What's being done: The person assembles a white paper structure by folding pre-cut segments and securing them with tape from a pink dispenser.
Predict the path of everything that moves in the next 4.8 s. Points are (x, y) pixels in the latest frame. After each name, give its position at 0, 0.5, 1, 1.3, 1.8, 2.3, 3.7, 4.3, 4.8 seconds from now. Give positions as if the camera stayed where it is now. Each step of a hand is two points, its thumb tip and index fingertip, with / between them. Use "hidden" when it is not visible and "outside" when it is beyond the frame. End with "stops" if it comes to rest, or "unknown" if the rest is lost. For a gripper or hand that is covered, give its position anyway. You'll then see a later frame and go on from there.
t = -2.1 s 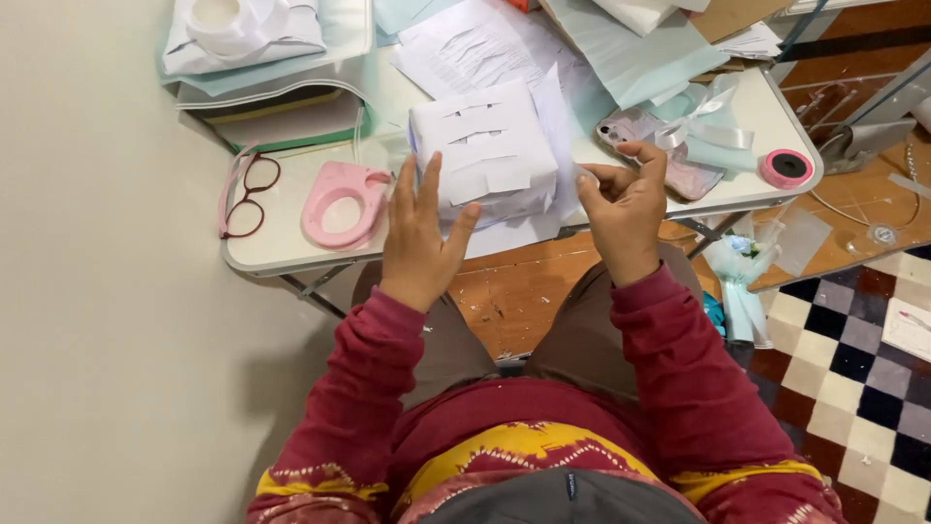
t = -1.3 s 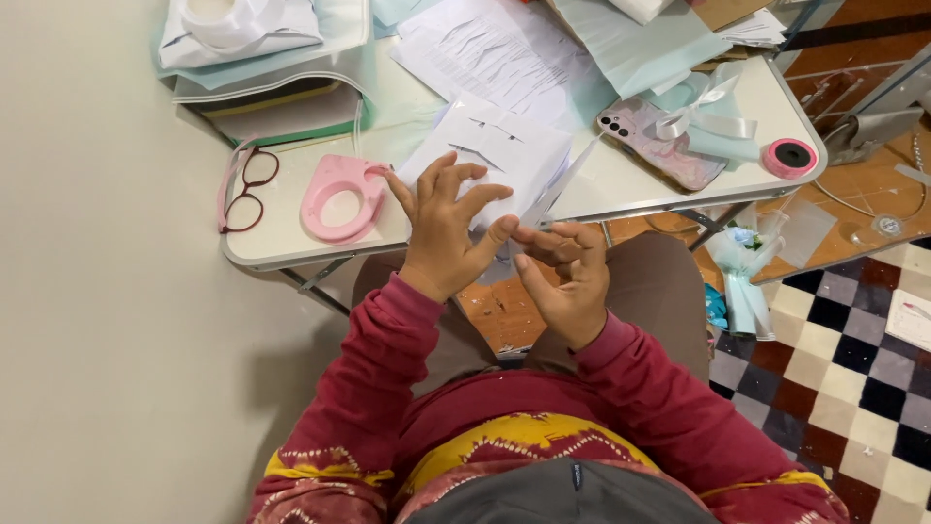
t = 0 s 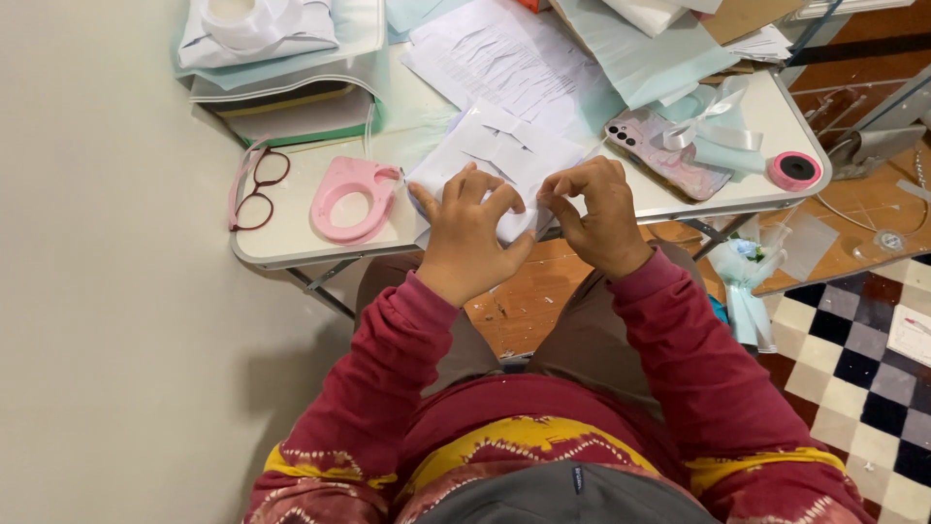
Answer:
left hand: (528, 237)/(515, 218) (519, 232)/(512, 219) (521, 233)/(516, 219) (519, 233)/(528, 200) (521, 236)/(529, 205) (521, 237)/(530, 204) (468, 242)/(446, 211) (479, 254)/(492, 226) (386, 223)/(369, 217)
right hand: (544, 194)/(558, 194) (566, 179)/(596, 154) (542, 199)/(547, 207) (543, 195)/(549, 206) (550, 200)/(550, 206) (549, 208)/(574, 211) (544, 240)/(555, 204) (540, 247)/(538, 222) (557, 246)/(555, 236)

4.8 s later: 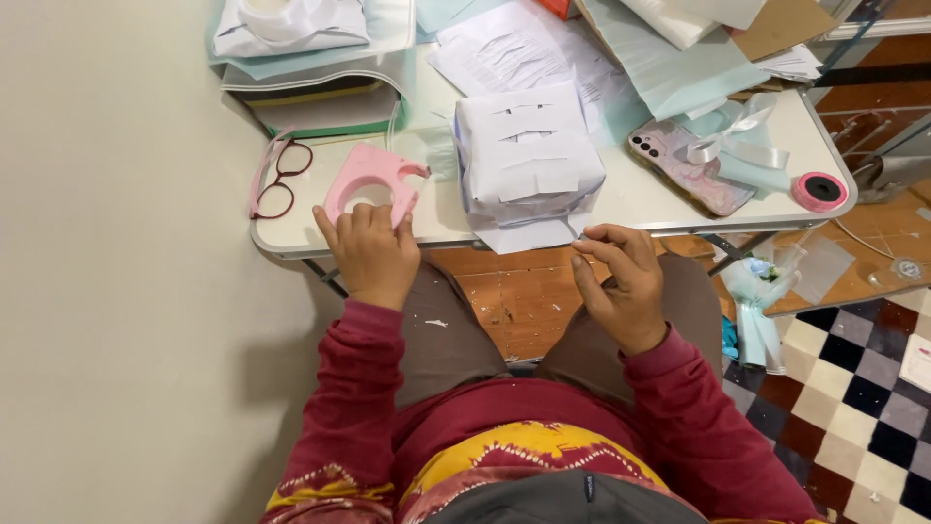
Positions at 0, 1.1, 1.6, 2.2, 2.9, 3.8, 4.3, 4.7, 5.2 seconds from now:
pink tape dispenser: (372, 189) (509, 238) (527, 247) (524, 294) (376, 193) (381, 199) stops
left hand: (405, 220)/(389, 212) (531, 286)/(514, 278) (537, 312)/(521, 294) (530, 357)/(517, 336) (410, 220)/(389, 218) (571, 202)/(542, 171) (559, 196)/(541, 176) stops
right hand: (577, 252)/(576, 242) (603, 259)/(629, 265) (606, 272)/(617, 270) (582, 325)/(596, 322) (598, 223)/(619, 186) (584, 187)/(582, 181) (573, 216)/(576, 215) (566, 203)/(565, 206) (569, 201)/(573, 203)

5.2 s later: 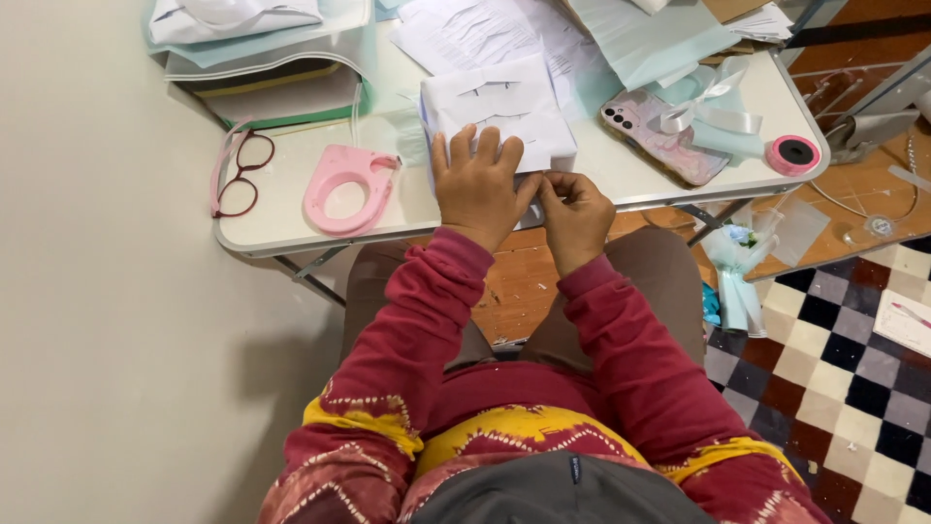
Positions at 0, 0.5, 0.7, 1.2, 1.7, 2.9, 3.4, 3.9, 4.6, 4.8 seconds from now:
pink tape dispenser: (349, 189) (349, 189) (349, 189) (349, 189) (349, 189) (349, 186) (381, 208) (430, 227) (452, 235) (458, 244)
left hand: (533, 175)/(515, 157) (534, 173)/(514, 157) (533, 175)/(513, 156) (464, 244)/(454, 228) (462, 223)/(469, 222) (398, 201)/(359, 181) (415, 251)/(404, 234) (442, 286)/(446, 264) (459, 290)/(461, 275) (468, 304)/(466, 289)
right hand: (545, 180)/(549, 181) (544, 180)/(577, 177) (550, 192)/(574, 183) (548, 223)/(554, 205) (557, 204)/(561, 203) (553, 233)/(584, 197) (506, 263)/(538, 219) (518, 259)/(534, 255) (538, 263)/(557, 259) (547, 264)/(566, 259)

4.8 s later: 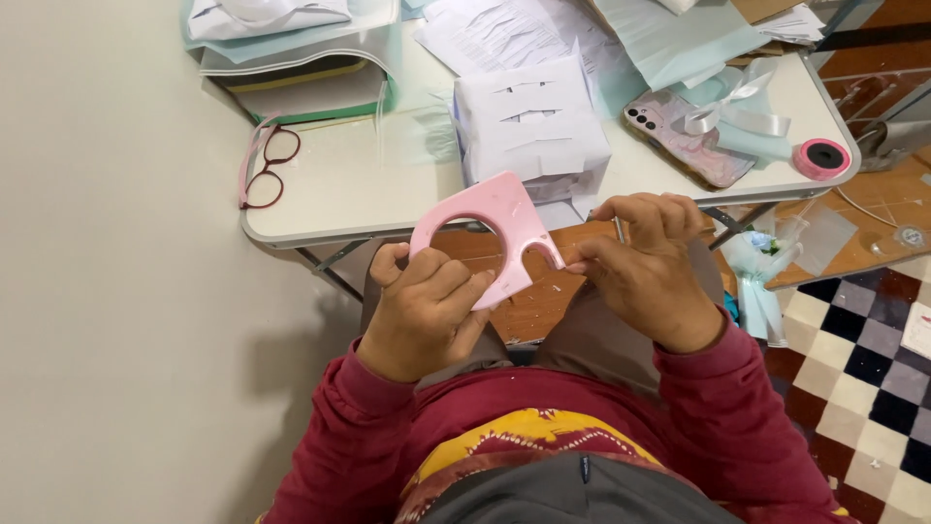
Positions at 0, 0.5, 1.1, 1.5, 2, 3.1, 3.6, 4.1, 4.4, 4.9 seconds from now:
white paper box structure: (531, 135) (531, 135) (531, 135) (531, 135) (534, 131) (532, 132) (533, 135) (528, 132) (529, 134) (538, 104)
pink tape dispenser: (480, 239) (506, 285) (371, 184) stops
left hand: (488, 298)/(486, 283) (507, 338)/(506, 325) (402, 227)/(384, 214) (480, 239)/(437, 169) (531, 202)/(547, 146) (528, 194)/(540, 151) (527, 192)/(542, 153) (526, 194)/(543, 151) (507, 188)/(417, 121) (503, 164)/(451, 107)
right hand: (567, 261)/(586, 257) (574, 319)/(584, 318) (586, 246)/(594, 210) (591, 215)/(596, 207) (588, 202)/(599, 191) (584, 199)/(603, 184) (582, 191)/(615, 174) (583, 196)/(626, 175) (608, 173)/(641, 135) (591, 155)/(602, 115)

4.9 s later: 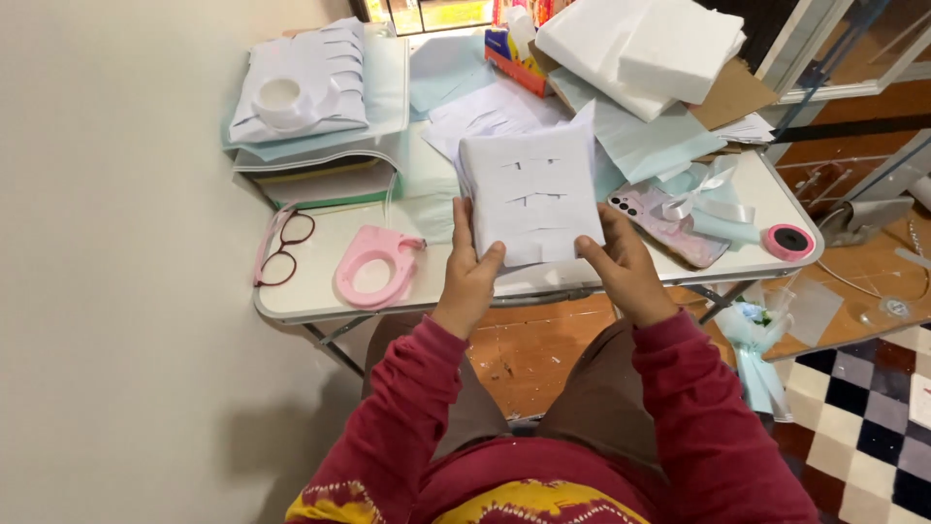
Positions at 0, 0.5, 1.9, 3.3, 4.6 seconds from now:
white paper box structure: (529, 196) (545, 212) (535, 223) (544, 220) (545, 214)
pink tape dispenser: (377, 266) (377, 266) (377, 266) (377, 266) (467, 270)
left hand: (501, 246)/(454, 197) (522, 261)/(467, 224) (509, 237)/(496, 208) (522, 251)/(500, 200) (502, 333)/(482, 310)
right hand: (578, 238)/(586, 204) (577, 270)/(619, 222) (566, 233)/(582, 193) (582, 228)/(596, 193) (534, 305)/(529, 278)

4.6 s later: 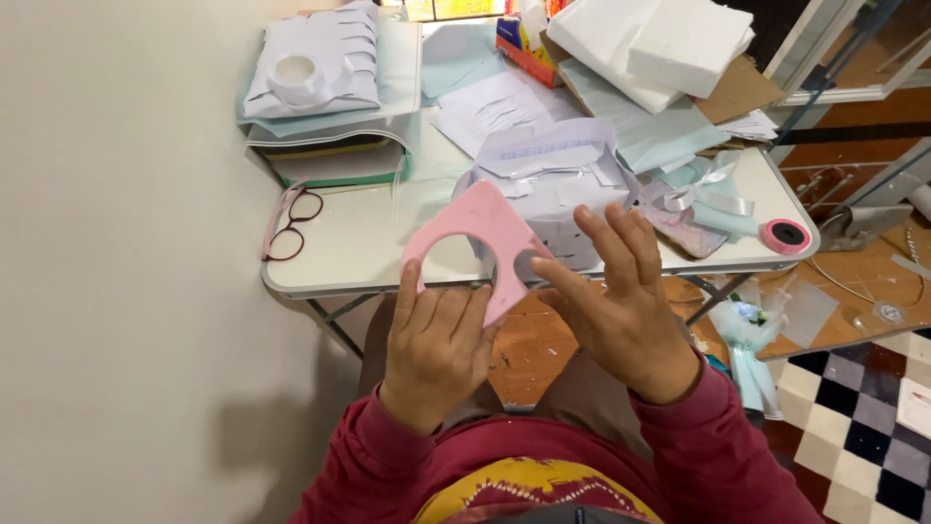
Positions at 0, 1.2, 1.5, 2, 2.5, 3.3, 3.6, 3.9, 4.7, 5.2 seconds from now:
white paper box structure: (553, 194) (553, 194) (549, 206) (540, 208) (541, 218) (538, 226) (539, 229) (539, 227) (531, 214) (549, 205)
pink tape dispenser: (473, 250) (424, 241) (373, 235) stops
left hand: (505, 312)/(486, 291) (444, 291)/(430, 285) (398, 260)/(380, 255) (523, 144)/(500, 100) (524, 183)/(511, 186) (540, 202)/(513, 194) (542, 204)/(512, 197) (537, 203)/(513, 193) (467, 201)/(426, 156) (517, 237)/(468, 195)
right hand: (537, 287)/(533, 260) (623, 242)/(657, 198) (576, 229)/(621, 162) (541, 245)/(575, 183) (543, 241)/(580, 180) (547, 154)/(567, 177) (546, 170)/(572, 170) (543, 170)/(569, 157) (660, 174)/(676, 180) (569, 240)/(628, 184)

